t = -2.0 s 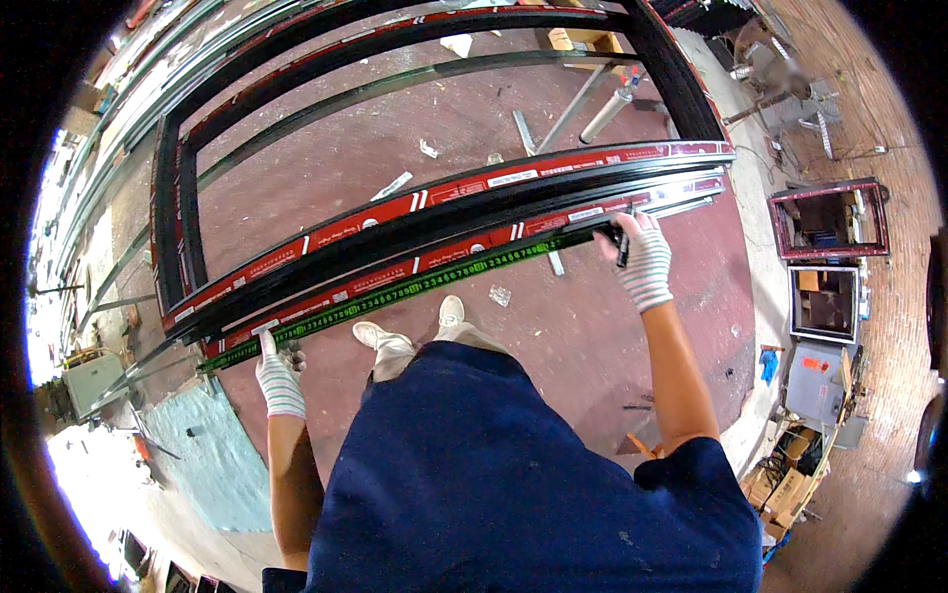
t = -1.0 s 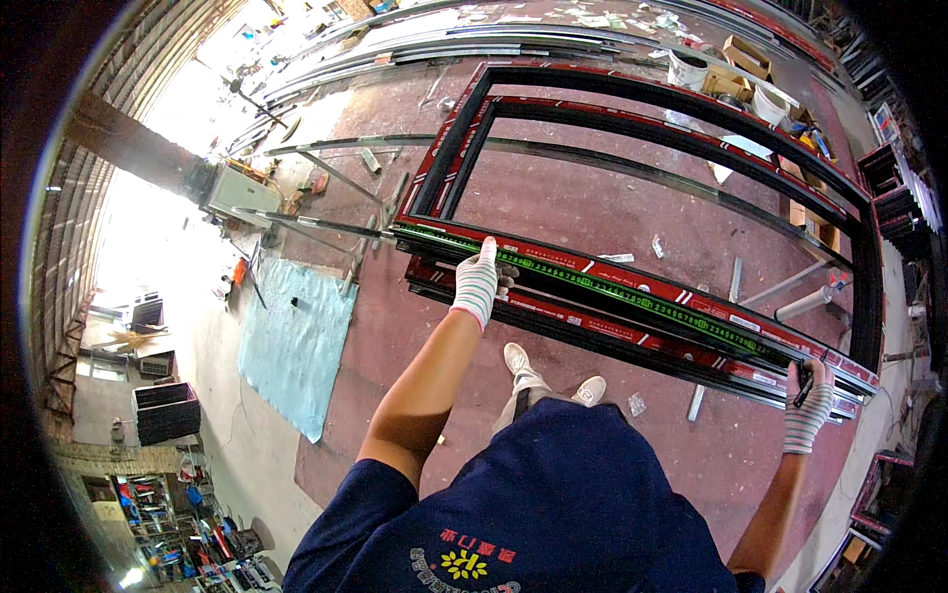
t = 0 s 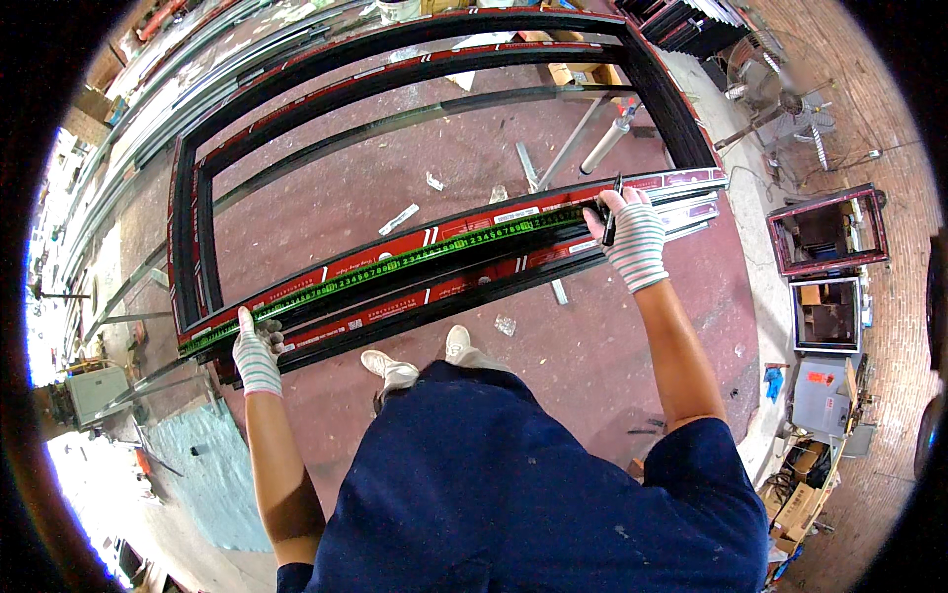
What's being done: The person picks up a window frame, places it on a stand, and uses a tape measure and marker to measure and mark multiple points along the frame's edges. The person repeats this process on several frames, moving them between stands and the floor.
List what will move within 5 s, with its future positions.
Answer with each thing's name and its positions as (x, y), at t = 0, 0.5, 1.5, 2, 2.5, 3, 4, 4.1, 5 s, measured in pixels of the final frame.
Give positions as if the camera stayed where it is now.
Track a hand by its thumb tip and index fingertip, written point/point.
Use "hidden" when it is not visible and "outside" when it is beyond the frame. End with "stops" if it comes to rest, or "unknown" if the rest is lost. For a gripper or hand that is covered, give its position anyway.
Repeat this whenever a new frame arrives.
tape measure with green blade: (597, 212) (574, 289) (369, 381) (360, 383) (374, 367) (377, 352) stops
black marker pen: (612, 219) (588, 298) (574, 282) (614, 279) (626, 260) (646, 282) (532, 262) (529, 260) (525, 257)
left hand: (239, 306)/(263, 321) (229, 295)/(244, 290) (382, 339)/(376, 353) (381, 351)/(376, 364) (404, 330)/(396, 346) (403, 317)/(382, 328) stops
right hand: (592, 212)/(606, 201) (555, 294)/(572, 278) (561, 258)/(544, 258) (607, 259)/(596, 267) (618, 243)/(611, 248) (662, 258)/(637, 256) (508, 271)/(506, 268) stops

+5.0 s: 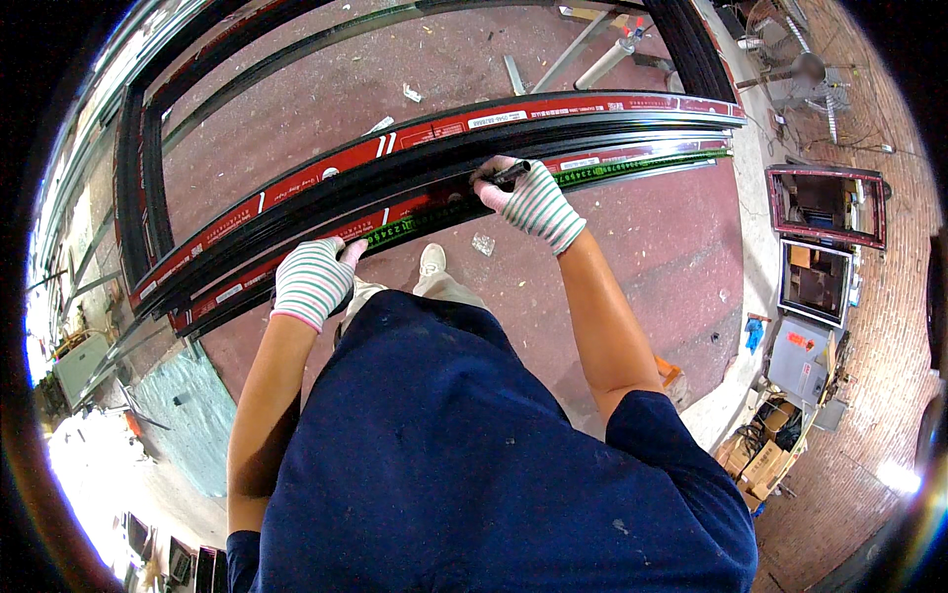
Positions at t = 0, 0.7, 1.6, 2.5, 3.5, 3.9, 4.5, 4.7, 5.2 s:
tape measure with green blade: (335, 285) (336, 284) (336, 288) (339, 304) (337, 323) (353, 332) (441, 352) (553, 301) (612, 201)
black marker pen: (507, 173) (507, 172) (507, 176) (516, 195) (652, 238) (455, 300) (558, 237) (583, 221) (631, 193)
left hand: (361, 241)/(337, 255) (361, 241)/(338, 253) (363, 245)/(338, 257) (368, 260)/(345, 267) (369, 291)/(359, 310) (360, 265)/(375, 283) (146, 318)/(159, 305) (180, 331)/(192, 324) (218, 298)/(234, 295)
right hand: (478, 190)/(475, 181) (476, 183)/(477, 176) (478, 187)/(475, 180) (484, 195)/(484, 185) (654, 211)/(673, 200) (409, 310)/(437, 257) (483, 329)/(489, 295) (590, 271)/(602, 249) (615, 196)/(620, 176)

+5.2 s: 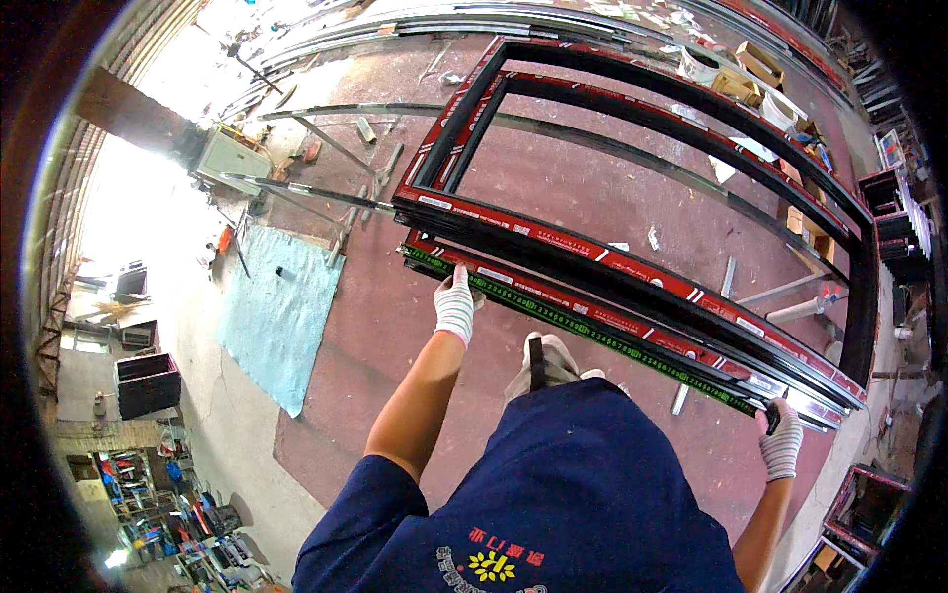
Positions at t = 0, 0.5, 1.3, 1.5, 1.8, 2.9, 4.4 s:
tape measure with green blade: (770, 417) (767, 417) (751, 405) (754, 404) (744, 442) (572, 554) (576, 559)
black marker pen: (773, 421) (770, 416) (765, 408) (767, 409) (751, 439) hidden hidden
black window frame with red tape: (652, 163) (652, 163) (652, 163) (652, 163) (652, 163) (722, 214) (736, 220)
left hand: (458, 263)/(467, 273) (467, 266)/(471, 279) (442, 257)/(444, 276) (439, 263)/(442, 276) (416, 274)/(428, 271) (683, 339)/(707, 294) (673, 343)/(683, 294)
right hand: (763, 417)/(774, 406) (758, 416)/(771, 402) (750, 402)/(764, 404) (749, 405)/(763, 404) (733, 436)/(748, 432) (586, 544)/(580, 552) (584, 554)/(580, 560)

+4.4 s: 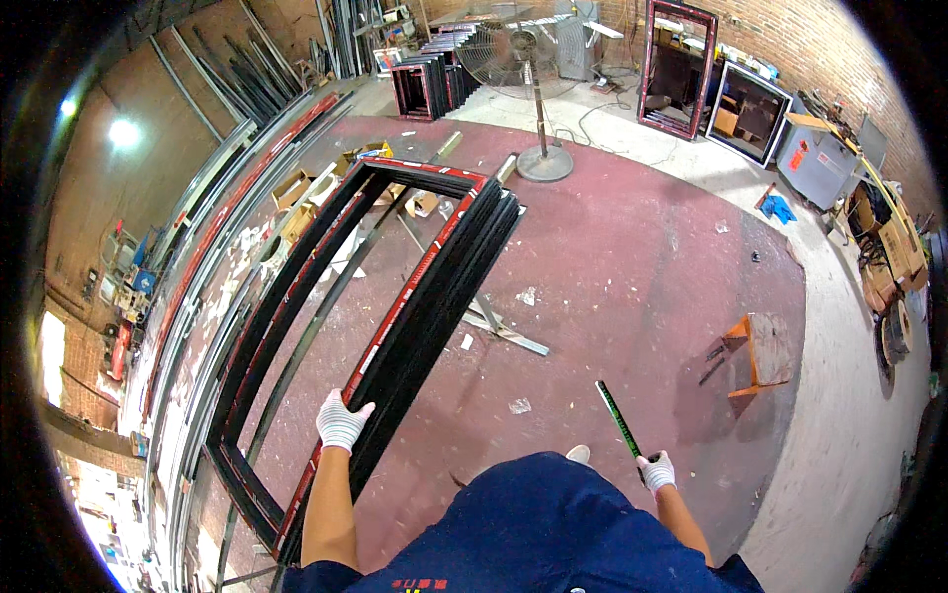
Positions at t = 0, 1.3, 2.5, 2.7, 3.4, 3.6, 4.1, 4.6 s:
tape measure with green blade: (647, 467) (642, 437) (646, 375) (643, 370) (628, 373) (628, 341) (640, 287) (673, 194)
black window frame with red tape: (329, 319) (366, 292) (388, 316) (396, 318) (378, 260) stops
left hand: (371, 408)/(340, 394) (454, 268)/(454, 255) (267, 320)/(264, 310) (262, 325)/(261, 316) (399, 286)/(401, 261) (534, 291)/(536, 272) (643, 264)/(654, 275) (681, 182)/(680, 190)
right hand: (639, 460)/(651, 461) (633, 428)/(644, 430) (636, 366)/(647, 368) (633, 359)/(646, 364) (618, 352)/(629, 361) (623, 321)/(628, 330) (648, 287)/(658, 279) (737, 309)/(744, 317)

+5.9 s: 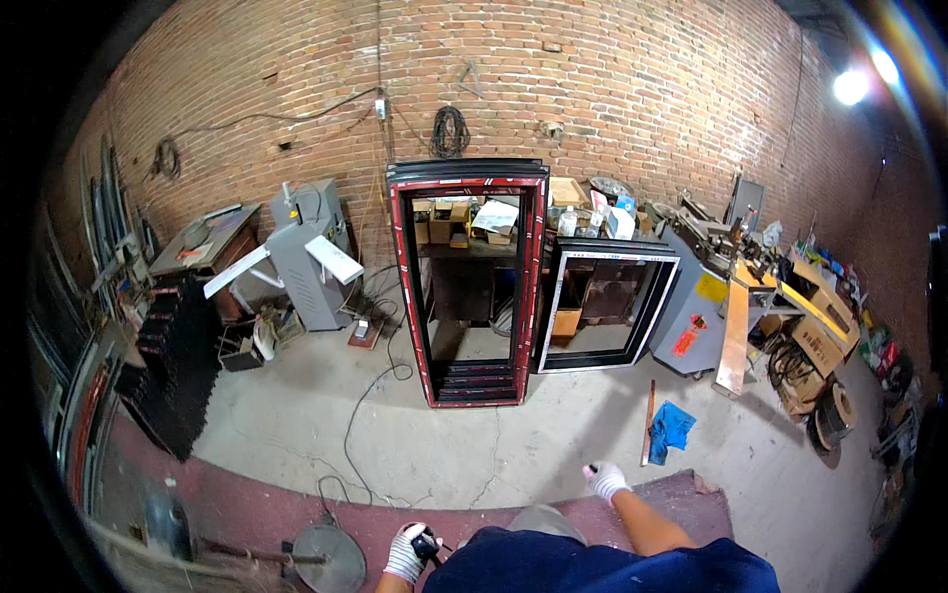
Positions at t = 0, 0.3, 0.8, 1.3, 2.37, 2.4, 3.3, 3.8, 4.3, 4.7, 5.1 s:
tape measure with green blade: (425, 544) (391, 478) (433, 441) (453, 415) (620, 568) (627, 573) outside hidden hidden hidden hidden
black marker pen: (592, 468) (535, 369) (506, 310) (472, 243) hidden hidden hidden hidden hidden hidden hidden
black window frame with red tape: (471, 289) (471, 289) (461, 289) (467, 321) (436, 386) (434, 400) outside hidden hidden hidden hidden
left hand: (418, 526)/(421, 530) (379, 469)/(387, 475) (416, 435)/(423, 439) (427, 411)/(442, 414) outside/(596, 581) outside/(603, 587) outside unknown
right hand: (584, 469)/(592, 469) (526, 371)/(532, 373) (464, 191)/(466, 199) (454, 235)/(450, 238) (513, 244)/(478, 265) (521, 259)/(479, 280) unknown

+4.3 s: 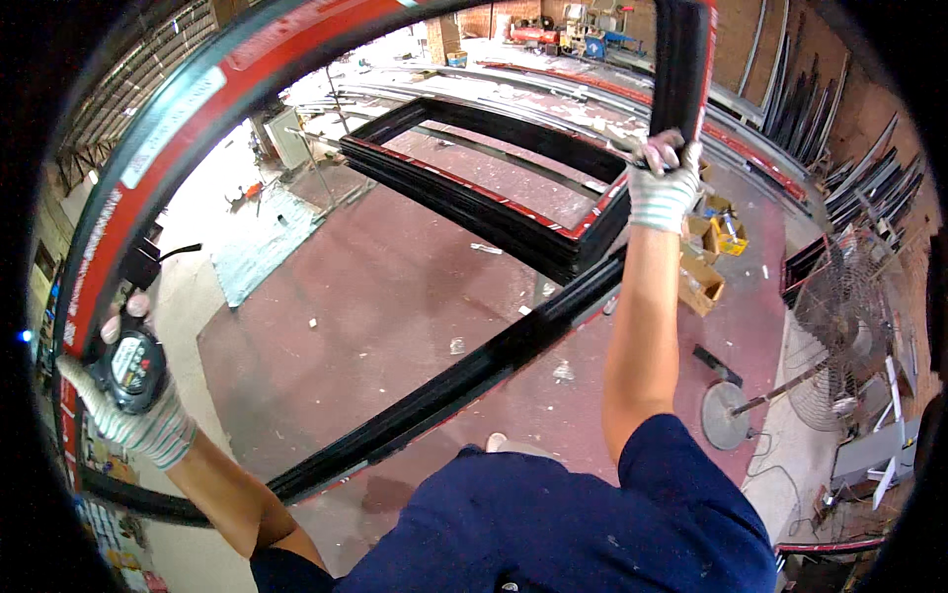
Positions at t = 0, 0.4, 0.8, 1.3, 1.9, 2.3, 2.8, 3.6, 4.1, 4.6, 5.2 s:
tape measure with green blade: (133, 368) (108, 208) (97, 182) (152, 89) (350, 10) (474, 53) (506, 112) (448, 143) (444, 167) (431, 132) (430, 137)
black marker pen: (652, 160) (473, 168) (310, 241) (353, 185) (423, 157) (460, 155) (497, 184) (502, 160) (453, 167) (608, 219) (606, 231)
black window frame with red tape: (370, 222) (275, 170) (230, 160) (298, 114) (434, 85) (479, 110) (502, 147) (531, 224) stops
left hand: (67, 362)/(95, 297) (79, 192)/(112, 164) (84, 160)/(101, 146) (144, 70)/(158, 65) outside (478, 35)/(478, 40) (511, 96)/(511, 103) (462, 134)/(474, 143) (430, 182)/(466, 161) (433, 152)/(429, 155) (439, 152)/(432, 153)
right hand: (705, 146)/(683, 140) (496, 150)/(459, 160) (298, 248)/(306, 241) (338, 189)/(346, 180) (408, 155)/(417, 154) (453, 149)/(457, 155) (488, 180)/(493, 185) (489, 161)/(499, 155) (437, 168)/(452, 156) (593, 206)/(609, 217) (593, 226)/(607, 225)

